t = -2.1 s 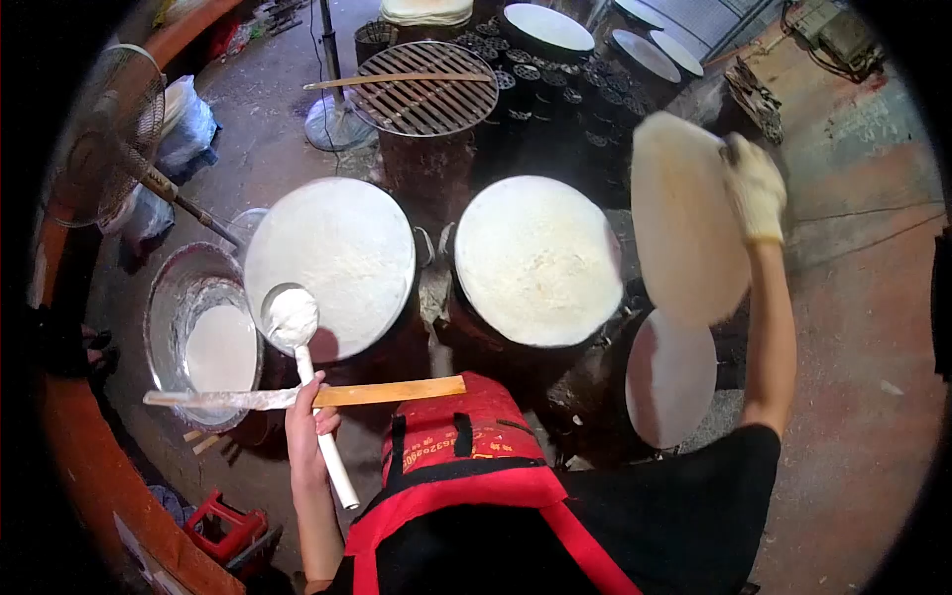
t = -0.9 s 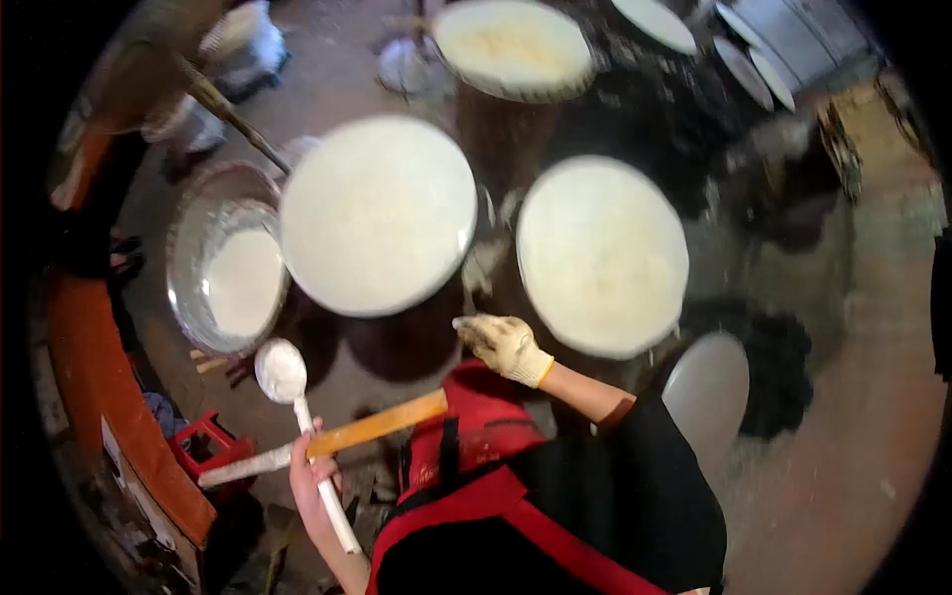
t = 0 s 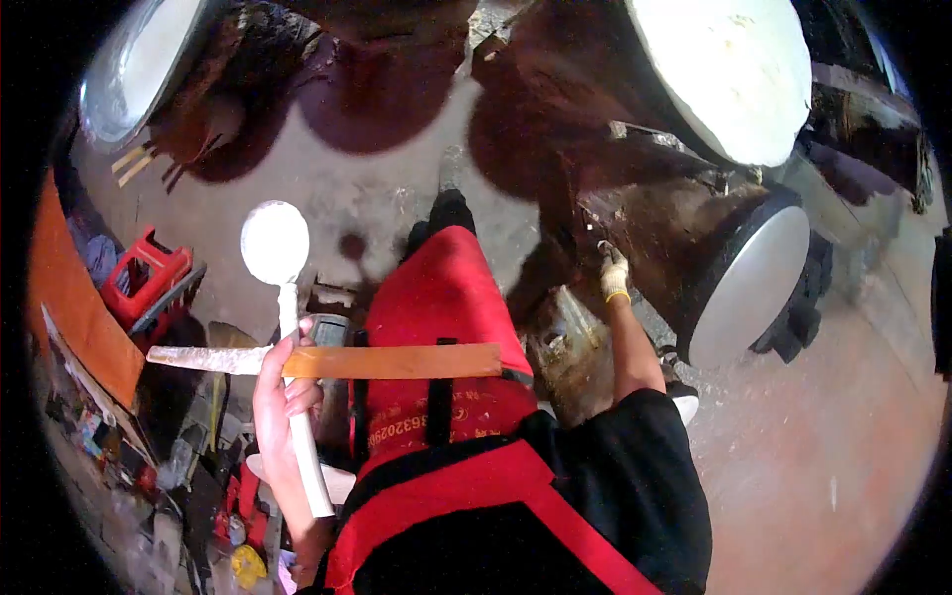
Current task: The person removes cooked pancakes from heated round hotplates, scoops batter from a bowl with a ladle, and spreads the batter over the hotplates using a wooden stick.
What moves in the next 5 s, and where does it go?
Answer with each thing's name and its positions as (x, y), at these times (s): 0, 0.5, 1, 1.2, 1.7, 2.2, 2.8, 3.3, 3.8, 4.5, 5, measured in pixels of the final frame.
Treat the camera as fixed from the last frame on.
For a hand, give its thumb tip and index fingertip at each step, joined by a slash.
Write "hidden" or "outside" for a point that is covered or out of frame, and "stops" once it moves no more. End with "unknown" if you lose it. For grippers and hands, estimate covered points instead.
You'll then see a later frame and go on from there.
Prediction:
white-handled ladle: (290, 335) (290, 332) (284, 333) (284, 328) (271, 312) (125, 170) (149, 84) hidden (158, 42) hidden hidden
flat wooden spreading stick: (324, 361) (329, 365) (319, 367) (316, 364) (286, 344) (188, 27) hidden hidden (189, 10) hidden hidden
left hand: (282, 340)/(301, 325) (287, 341)/(303, 326) (279, 347)/(296, 329) (279, 343)/(295, 328) (278, 326)/(291, 312) (126, 165)/(136, 160) (149, 83)/(150, 83) unknown
right hand: (605, 254)/(603, 243) (590, 251)/(594, 242) (591, 251)/(591, 243) (580, 228)/(588, 203) (480, 217)/(463, 206) (196, 46)/(229, 15) unknown

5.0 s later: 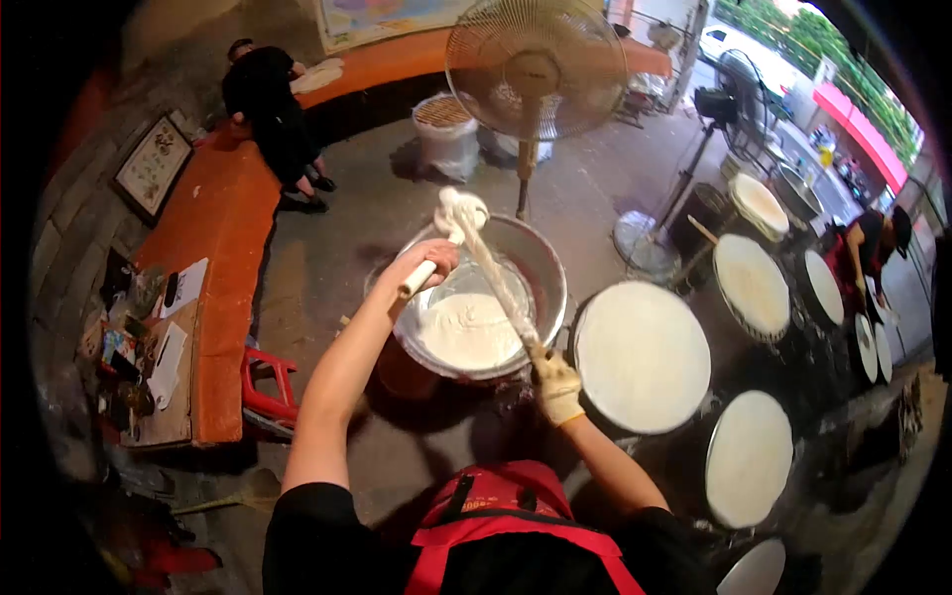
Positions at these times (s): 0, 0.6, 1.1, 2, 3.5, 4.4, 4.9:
white-handled ladle: (446, 245) (451, 318) (610, 472) outside (716, 548) (682, 589) outside
flat wooden spreading stick: (513, 305) (648, 456) outside outside outside outside outside
left hand: (449, 242)/(443, 247) (450, 317)/(454, 324) (604, 481)/(602, 480) outside (702, 566)/(699, 565) outside outside
right hand: (543, 370)/(540, 343) (604, 529)/(627, 514) outside outside outside outside outside

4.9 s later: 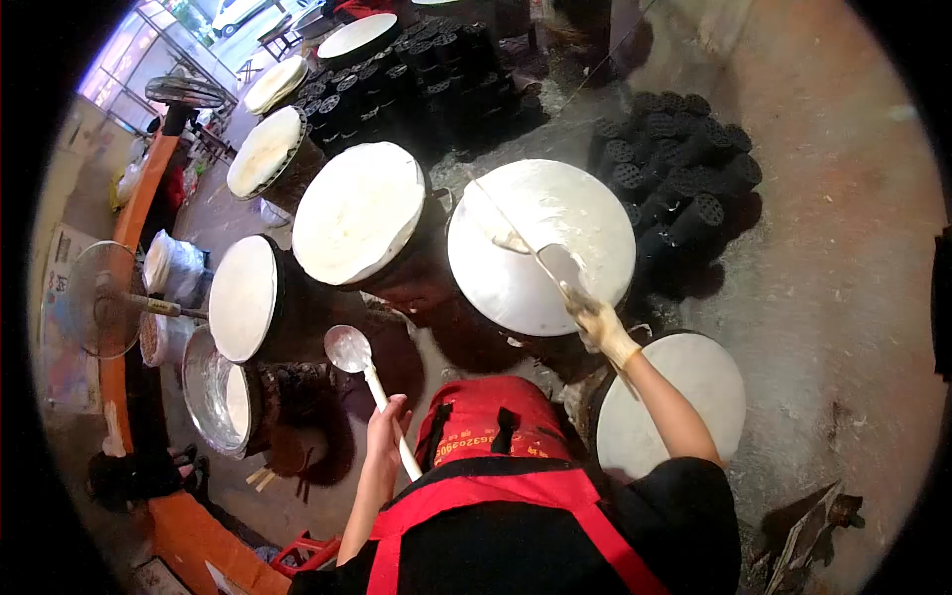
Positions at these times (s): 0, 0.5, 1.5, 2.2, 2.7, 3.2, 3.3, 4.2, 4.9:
white-handled ladle: (373, 387) (377, 398) (276, 404) (313, 391) (354, 399) (386, 388) (386, 389) (494, 329) (317, 370)
flat wooden spreading stick: (553, 280) (544, 296) (446, 234) (432, 313) (495, 353) (542, 323) (594, 345) (523, 352) (473, 383)
left hand: (398, 401)/(399, 398) (397, 413)/(400, 412) (287, 424)/(291, 418) (321, 416)/(326, 405) (365, 421)/(370, 419) (390, 402)/(398, 407) (390, 404)/(396, 407) (506, 335)/(505, 336) (323, 375)/(317, 380)
right hand: (579, 302)/(569, 293) (583, 347)/(571, 327) (433, 244)/(450, 237) (429, 332)/(433, 320) (495, 388)/(500, 368) (544, 352)/(553, 332) (564, 366)/(581, 349) (519, 384)/(525, 367) (483, 442)/(493, 421)

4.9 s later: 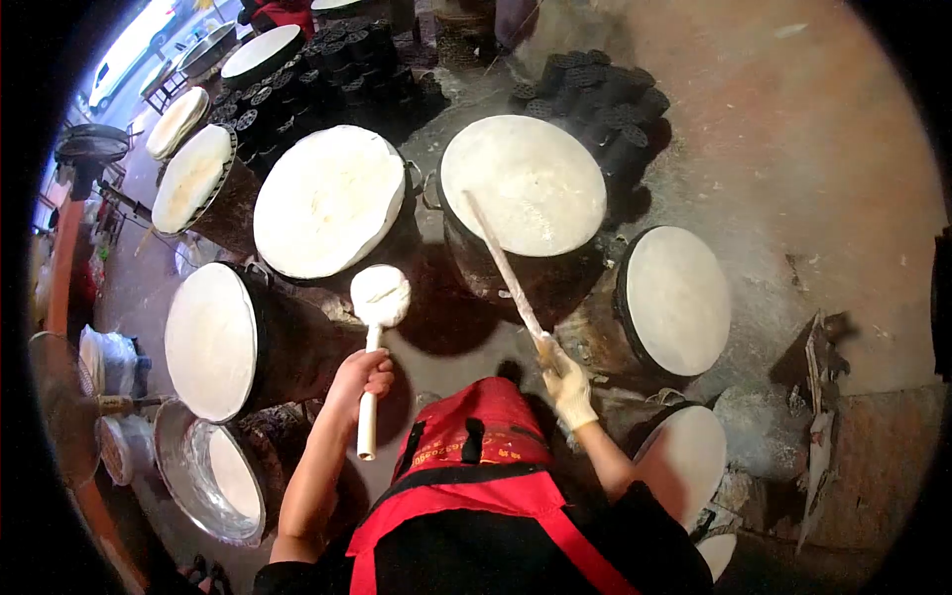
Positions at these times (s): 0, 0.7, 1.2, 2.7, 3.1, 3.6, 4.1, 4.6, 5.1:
white-handled ladle: (373, 347) (306, 390) (224, 397) (121, 305) (168, 231) (327, 165) (271, 127) (226, 306) (251, 390)
flat wooden spreading stick: (525, 309) (589, 272) (310, 283) (234, 112) (276, 126) (410, 174) (373, 174) (323, 187) (329, 202)
round cooked pancake: (329, 201) (329, 201) (321, 199) (197, 179) stops
left hand: (383, 350)/(378, 358) (310, 394)/(319, 394) (226, 403)/(233, 395) (124, 309)/(127, 304) (171, 235)/(179, 236) (336, 170)/(334, 174) (276, 162)/(271, 156) (233, 305)/(240, 308) (262, 384)/(264, 394)
right hand: (556, 361)/(559, 335) (581, 326)/(590, 307) (356, 253)/(343, 244) (234, 132)/(243, 132) (323, 150)/(321, 145) (454, 223)/(447, 208) (381, 186)/(377, 193) (321, 209)/(330, 199) (336, 213)/(337, 210)

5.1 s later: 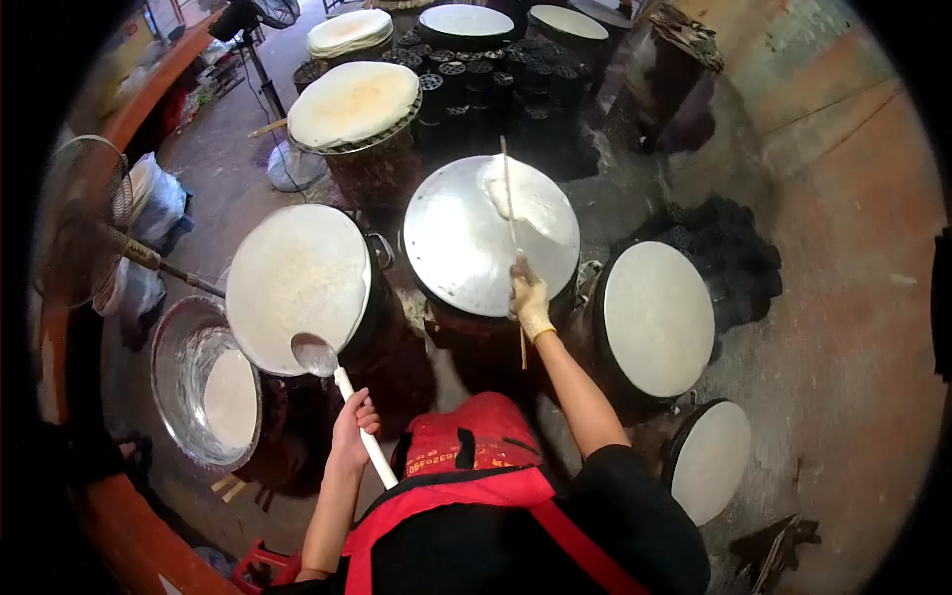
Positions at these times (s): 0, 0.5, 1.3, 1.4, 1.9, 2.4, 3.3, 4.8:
white-handled ladle: (347, 390) (405, 434) (438, 472) (442, 474) (404, 428) (311, 480) (336, 483) (422, 417)
flat wooden spreading stick: (515, 250) (525, 241) (540, 249) (539, 225) (551, 280) (419, 275) (443, 318) (558, 288)
left hand: (362, 390)/(362, 401) (415, 420)/(423, 428) (449, 455)/(451, 450) (453, 458)/(455, 453) (421, 422)/(424, 418) (328, 483)/(328, 480) (351, 484)/(354, 479) (439, 420)/(443, 423)
right hand: (518, 267)/(515, 261) (541, 264)/(537, 252) (584, 254)/(567, 246) (564, 242)/(553, 233) (573, 314)/(569, 298) (413, 316)/(417, 295) (462, 331)/(448, 337) (569, 291)/(565, 278)

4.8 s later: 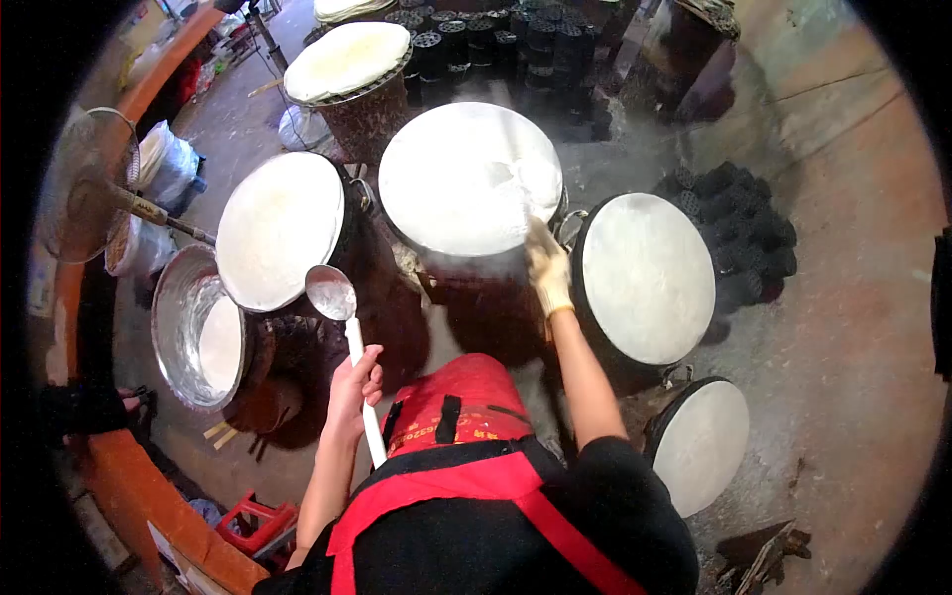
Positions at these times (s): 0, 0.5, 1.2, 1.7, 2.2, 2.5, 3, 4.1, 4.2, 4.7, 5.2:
white-handled ladle: (355, 345) (363, 328) (411, 240) (389, 273) (334, 390) (307, 439) (213, 426) (167, 326) (161, 314) (184, 238) (258, 192)
flat wooden spreading stick: (530, 231) (522, 250) (525, 264) (515, 241) (459, 272) (394, 262) (196, 301) (402, 38) (401, 43) (348, 122) (315, 272)
round cooked pancake: (278, 231) (278, 231) (278, 231) (278, 231) (278, 231) (278, 231) (269, 236) (337, 51) (337, 50) (326, 57) (326, 57)
left hand: (372, 350)/(377, 354) (377, 342)/(374, 346) (422, 247)/(419, 247) (404, 267)/(404, 273) (343, 389)/(342, 396) (311, 435)/(315, 435) (216, 421)/(218, 425) (165, 328)/(171, 322) (159, 316)/(165, 310) (186, 247)/(194, 242) (249, 214)/(252, 204)
right hand: (541, 234)/(538, 221) (525, 276)/(532, 260) (524, 308)/(533, 291) (523, 274)/(523, 260) (501, 322)/(501, 301) (398, 288)/(408, 276) (214, 304)/(218, 279) (381, 52)/(379, 57) (378, 56)/(375, 64) (349, 125)/(339, 138) (306, 338)/(316, 312)

